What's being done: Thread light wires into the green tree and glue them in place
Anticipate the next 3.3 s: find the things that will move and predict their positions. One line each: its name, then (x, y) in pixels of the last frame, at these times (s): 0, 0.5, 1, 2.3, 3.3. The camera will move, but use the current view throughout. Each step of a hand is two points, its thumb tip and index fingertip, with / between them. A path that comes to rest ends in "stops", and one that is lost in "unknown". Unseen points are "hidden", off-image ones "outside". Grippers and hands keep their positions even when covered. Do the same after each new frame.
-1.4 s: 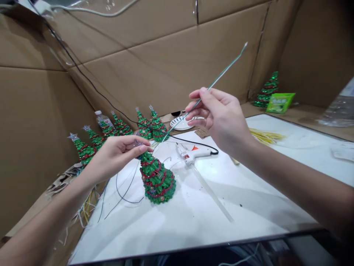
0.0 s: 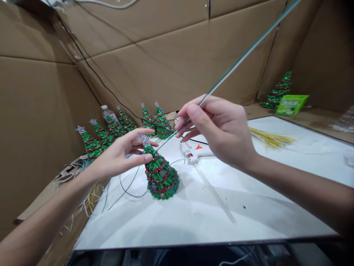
green and white light wire pair: (206, 97) (167, 89) (140, 52) (137, 92) (143, 146)
left hand: (153, 157)/(155, 134) (159, 181)/(159, 152) (152, 167)/(150, 148) unknown
right hand: (189, 105)/(180, 120) (150, 117)/(152, 134) (121, 71)/(131, 96) (134, 87)/(136, 90) (146, 147)/(145, 151)

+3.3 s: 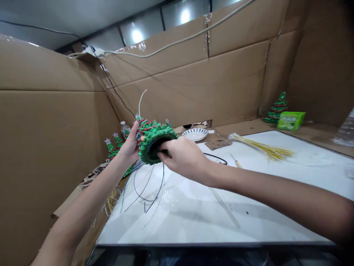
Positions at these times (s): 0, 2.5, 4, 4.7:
green and white light wire pair: (160, 153) (124, 99) (164, 159) (174, 177)
right hand: (163, 153)/(161, 157) (156, 158)/(154, 152) (166, 162)/(167, 167) (187, 176)/(194, 178)

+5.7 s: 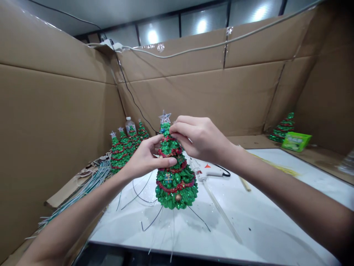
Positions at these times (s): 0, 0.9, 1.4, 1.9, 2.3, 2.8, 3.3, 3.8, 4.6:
green and white light wire pair: (191, 210) (179, 217) (179, 217) (178, 214) stops
white hot glue gun with orange trigger: (202, 171) (202, 171) (202, 170) (207, 164) (203, 175) (200, 176) stops
left hand: (175, 164)/(174, 144) (178, 162)/(177, 150) (178, 167)/(177, 156) (177, 168)/(176, 158) (179, 170)/(178, 159) stops
right hand: (177, 134)/(173, 139) (214, 157)/(202, 148) (217, 173)/(206, 167) (213, 164)/(208, 158) (210, 170)/(202, 166) (214, 170)/(203, 167) (217, 171)/(206, 170) stops

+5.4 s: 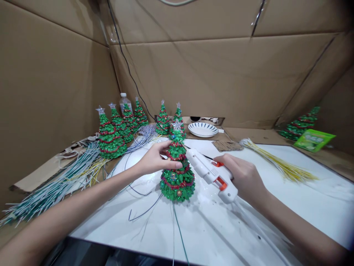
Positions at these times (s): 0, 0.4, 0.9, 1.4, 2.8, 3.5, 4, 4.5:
white hot glue gun with orange trigger: (212, 174) (217, 172) (222, 171) (227, 150) (225, 152) (225, 157) (242, 138) (209, 166)
left hand: (182, 165)/(180, 152) (182, 167)/(180, 154) (182, 168)/(180, 154) (182, 169)/(181, 154) (179, 169)/(172, 129) (180, 170)/(172, 130) (180, 171)/(174, 131) (178, 163)/(164, 122)
right hand: (229, 167)/(216, 165) (219, 169)/(216, 168) (219, 170)/(220, 170) (217, 167)/(216, 170) (222, 170)/(213, 164) (228, 175)/(217, 168) (235, 157)/(228, 151) (224, 170)/(217, 159)

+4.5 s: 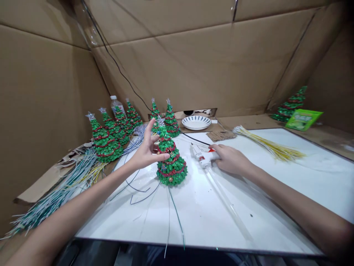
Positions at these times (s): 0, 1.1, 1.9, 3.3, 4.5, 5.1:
green miniature Christmas tree with red garland and star: (170, 160) (166, 155) (166, 155) (165, 159) (163, 162) (163, 163)
green and white light wire pair: (173, 202) (168, 205) (185, 208) (174, 209) stops
wooden-handled awl: (243, 165) (243, 165) (243, 165) (243, 165) (195, 146) (191, 147)
left hand: (170, 157)/(153, 120) (166, 147)/(160, 131) (165, 147)/(160, 131) (162, 157)/(153, 118) (163, 167)/(159, 125) (164, 167)/(157, 124)
right hand: (218, 159)/(210, 149) (166, 191)/(172, 195) (176, 196)/(180, 199) (228, 152)/(223, 142) (199, 153)/(194, 148) (194, 154)/(190, 149)

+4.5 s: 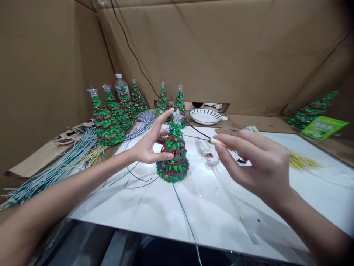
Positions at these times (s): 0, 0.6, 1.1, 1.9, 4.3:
wooden-handled awl: (213, 141) (207, 141) (205, 142) (196, 136) hidden
right hand: (219, 149)/(215, 143) (212, 149)/(208, 143) (211, 150)/(210, 145) (207, 147)/(208, 136) unknown

